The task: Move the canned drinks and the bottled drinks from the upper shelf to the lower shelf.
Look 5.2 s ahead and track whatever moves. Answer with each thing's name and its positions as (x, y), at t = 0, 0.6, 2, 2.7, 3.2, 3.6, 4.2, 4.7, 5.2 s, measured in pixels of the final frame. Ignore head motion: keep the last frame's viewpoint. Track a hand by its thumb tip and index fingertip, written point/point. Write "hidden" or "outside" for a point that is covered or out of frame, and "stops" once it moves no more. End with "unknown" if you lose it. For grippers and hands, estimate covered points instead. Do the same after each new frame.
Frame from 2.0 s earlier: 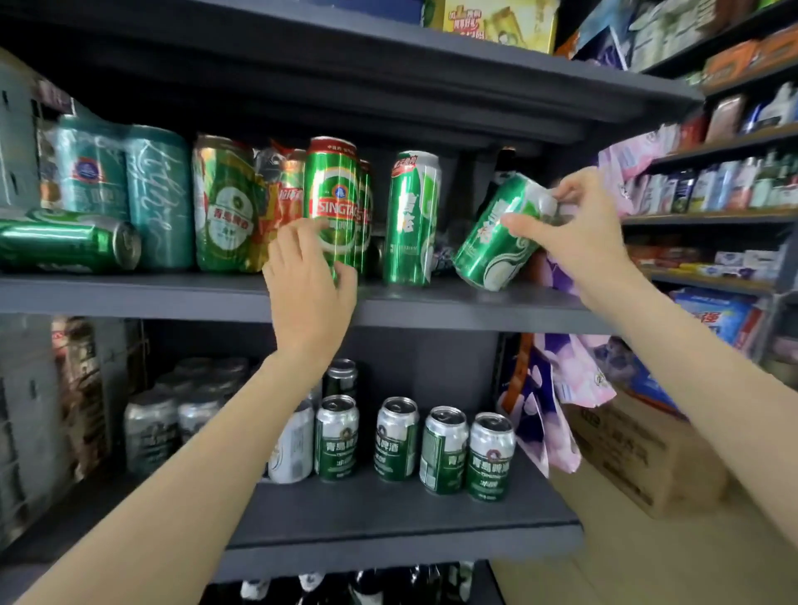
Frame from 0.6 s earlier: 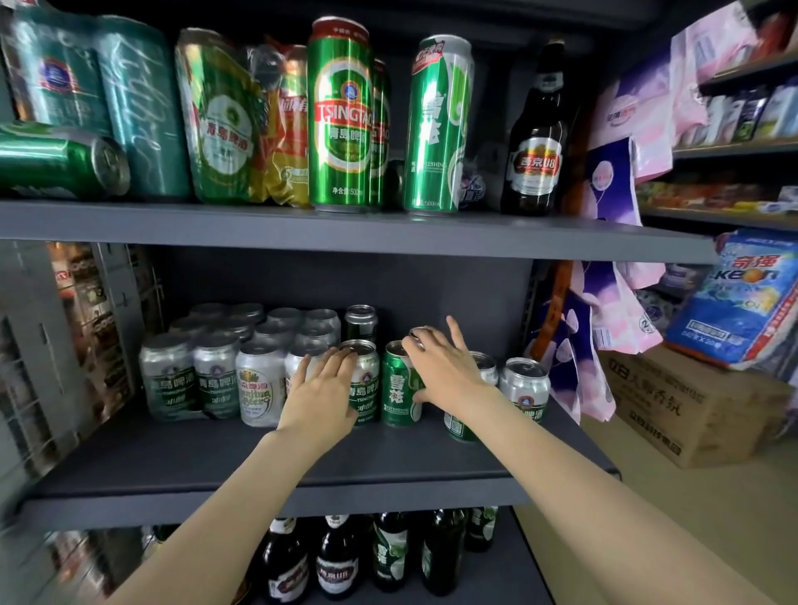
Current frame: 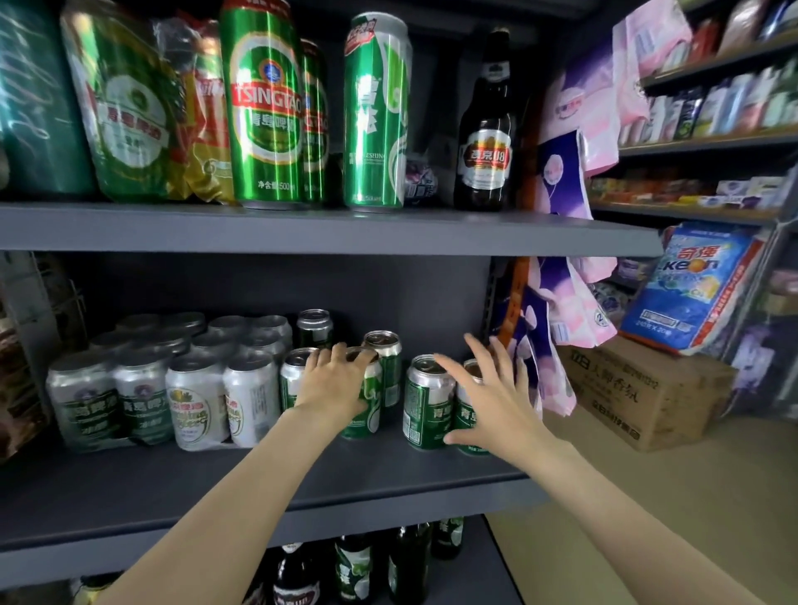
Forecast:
short green Snow beer can: (362, 399) (360, 406) (453, 402) (458, 384) stops
short green and silver Tsingtao can: (428, 402) (410, 369) (411, 337) stops
dark beer bottle with orange cap: (487, 131) (487, 131) (487, 131) (487, 131) (487, 131) (486, 132) (565, 70) (346, 533) outside
left hand: (366, 393)/(370, 338) (376, 398)/(355, 365) (462, 383)/(451, 355) (391, 298)/(412, 279) (393, 163)/(390, 131) (390, 175)/(390, 116) (339, 196)/(345, 149) outside/(187, 572) outside
right hand: (442, 434)/(437, 351) (427, 369)/(410, 327) (438, 432)/(457, 396) (528, 294)/(557, 249) (464, 146)/(519, 106) (455, 141)/(509, 104) (512, 69)/(552, 41) outside/(347, 462) outside/(281, 598)

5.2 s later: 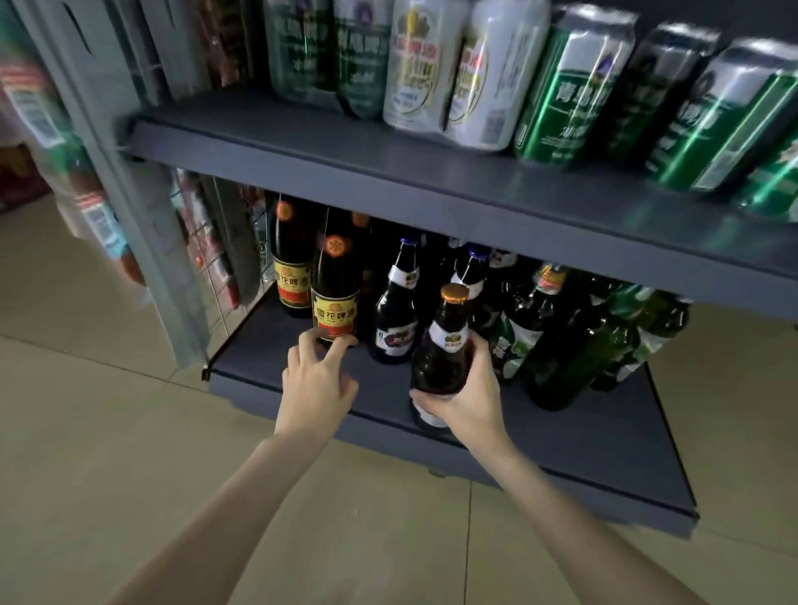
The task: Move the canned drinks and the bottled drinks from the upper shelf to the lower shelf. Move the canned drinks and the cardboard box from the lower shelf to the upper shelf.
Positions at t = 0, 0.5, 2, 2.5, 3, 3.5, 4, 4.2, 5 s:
dark beer bottle with orange cap: (441, 364) (441, 352) (439, 332) stops
short green Snow beer can: outside outside outside outside outside outside outside outside (723, 50)
left hand: (340, 376)/(347, 333) (370, 375)/(390, 322) (372, 376)/(395, 327) (487, 308)/(528, 281) unknown
right hand: (409, 395)/(449, 332) (408, 385)/(458, 328) (415, 367)/(467, 315) (641, 336)/(671, 276) unknown

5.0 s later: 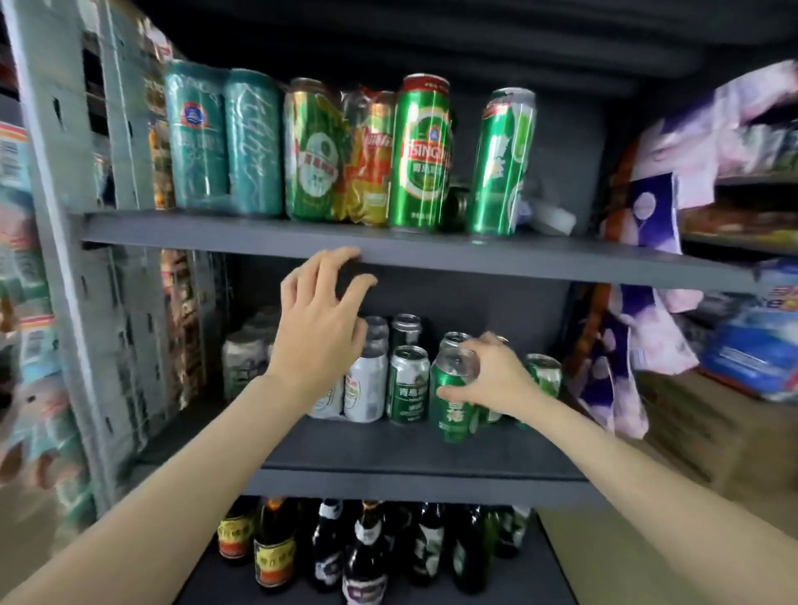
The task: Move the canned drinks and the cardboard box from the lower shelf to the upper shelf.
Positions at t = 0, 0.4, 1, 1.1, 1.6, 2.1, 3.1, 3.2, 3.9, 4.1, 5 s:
tall purple and blue RIO can: hidden (525, 210) (525, 210) (525, 210) (509, 212) (575, 197) (300, 183) (300, 174) outside outside outside
left hand: (347, 312)/(358, 285) (336, 326)/(351, 300) (439, 199)/(440, 157) (477, 182)/(475, 127) (512, 207)/(517, 108) (510, 206)/(497, 109) (283, 208)/(305, 142) (280, 195)/(311, 136) outside unknown
right hand: (437, 391)/(458, 361) (454, 398)/(456, 358) (559, 227)/(566, 185) (549, 229)/(549, 181) (510, 228)/(493, 187) (583, 210)/(602, 162) (272, 69)/(305, 76) (292, 35)/(312, 66) outside outside outside

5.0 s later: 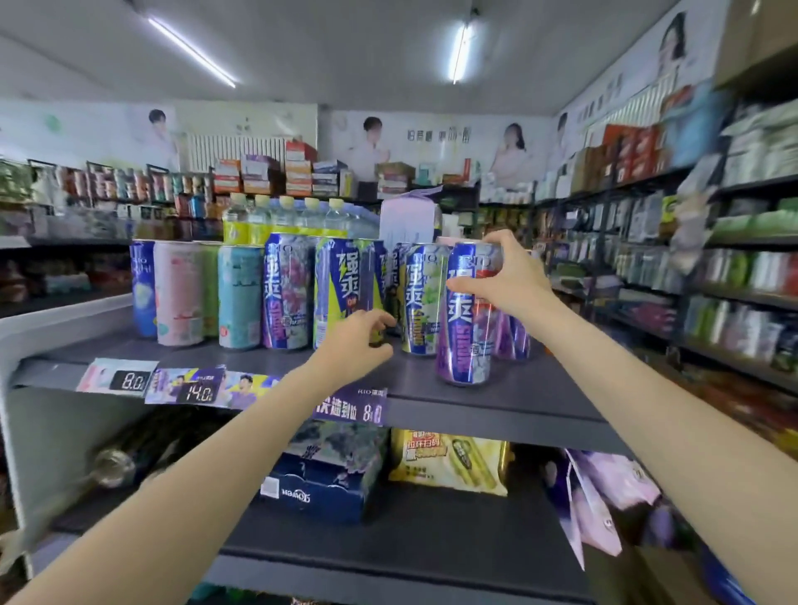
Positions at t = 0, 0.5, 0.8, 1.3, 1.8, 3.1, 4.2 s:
tall lime and blue RIO Strong can: (310, 413) (310, 413) (310, 413) (310, 413) (310, 413) (300, 430) (377, 288)
blue and white cardboard beer box: (318, 472) (318, 472) (318, 472) (318, 472) (296, 463) (211, 486) (211, 486)
left hand: (389, 343)/(395, 321) (426, 352)/(437, 303) (387, 332)/(399, 303) (205, 486)/(204, 472) (263, 483)/(245, 443) (274, 448)/(257, 426) (252, 353)/(258, 330)
right hand: (445, 276)/(479, 235) (455, 323)/(488, 236) (455, 325)/(488, 247) (296, 524)/(297, 470) (319, 503)/(351, 457) (308, 458)/(365, 402) (324, 322)/(410, 272)

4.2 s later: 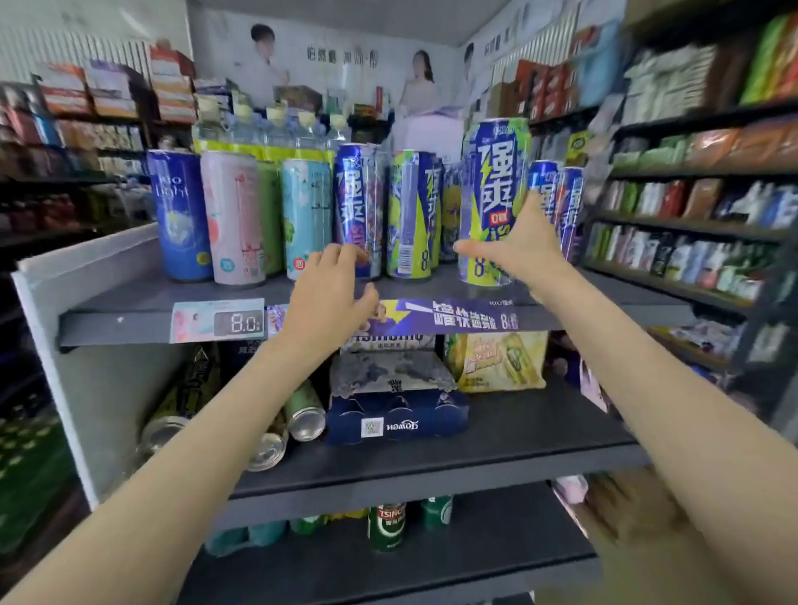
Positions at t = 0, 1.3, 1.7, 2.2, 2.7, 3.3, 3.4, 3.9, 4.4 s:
tall lime and blue RIO Strong can: (494, 202) (477, 214) stops
blue and white cardboard beer box: (395, 395) (402, 401) (404, 378) (392, 373) (379, 364) (360, 367) stops
slim light green RIO can: (303, 412) (303, 412) (303, 412) (303, 412) (303, 412) (292, 400) (291, 400) (345, 434) (352, 398)
tall green Snow beer can: (266, 449) (266, 449) (266, 449) (266, 449) (266, 449) (237, 402) (236, 402) (242, 388) (245, 412)
left hand: (370, 279)/(361, 256) (346, 443)/(342, 415) (354, 358)/(347, 336) (327, 401)/(322, 352) (264, 465)/(268, 437) (255, 467)/(245, 423) (251, 469)/(241, 422) (277, 427)/(255, 391) (252, 432)/(248, 404)
right hand: (454, 239)/(526, 184) (455, 419)/(459, 397) (462, 356)/(467, 337) (405, 414)/(458, 373) (352, 387)/(425, 361) (277, 400)/(314, 398) (278, 406)/(312, 394) (334, 451)/(355, 410) (348, 438)/(377, 373)

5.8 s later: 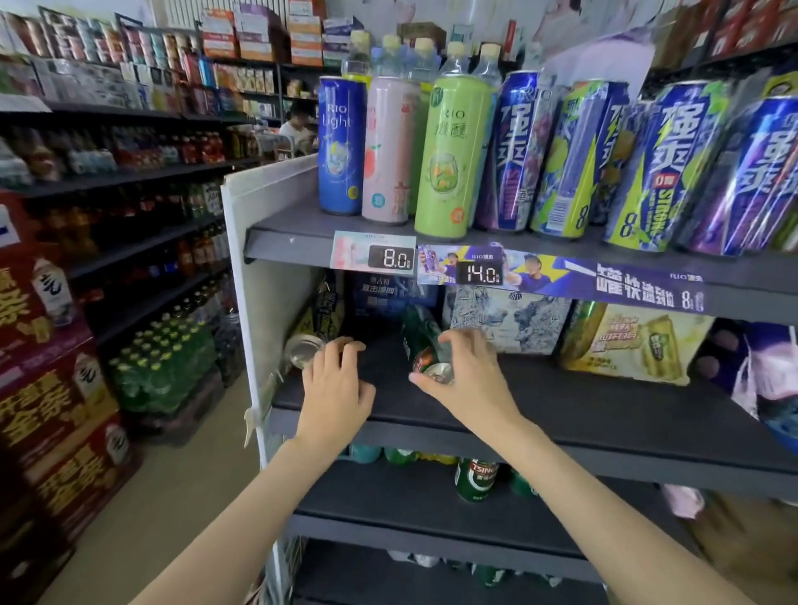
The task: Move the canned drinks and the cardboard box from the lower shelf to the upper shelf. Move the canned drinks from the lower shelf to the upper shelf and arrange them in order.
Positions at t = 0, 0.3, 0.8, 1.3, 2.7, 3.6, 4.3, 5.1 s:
tall green Snow beer can: (425, 346) (423, 342) (454, 389) (418, 406) (593, 502) (576, 483) (576, 483) hidden
dark blue and yellow can: (314, 324) (314, 324) (314, 324) (314, 324) (314, 324) (314, 324) (315, 329) (346, 325)
left hand: (358, 390)/(359, 358) (345, 401)/(345, 378) (397, 407)/(383, 357) (381, 444)/(349, 382) (464, 602)/(455, 566) outside/(423, 581) (269, 459)/(278, 418) (264, 436)/(277, 417)
right hand: (412, 370)/(437, 343) (411, 373)/(439, 342) (486, 385)/(492, 374) (442, 430)/(454, 370) (582, 487)/(604, 463) (559, 533)/(578, 514) (317, 374)/(326, 341) (351, 355)/(353, 319)

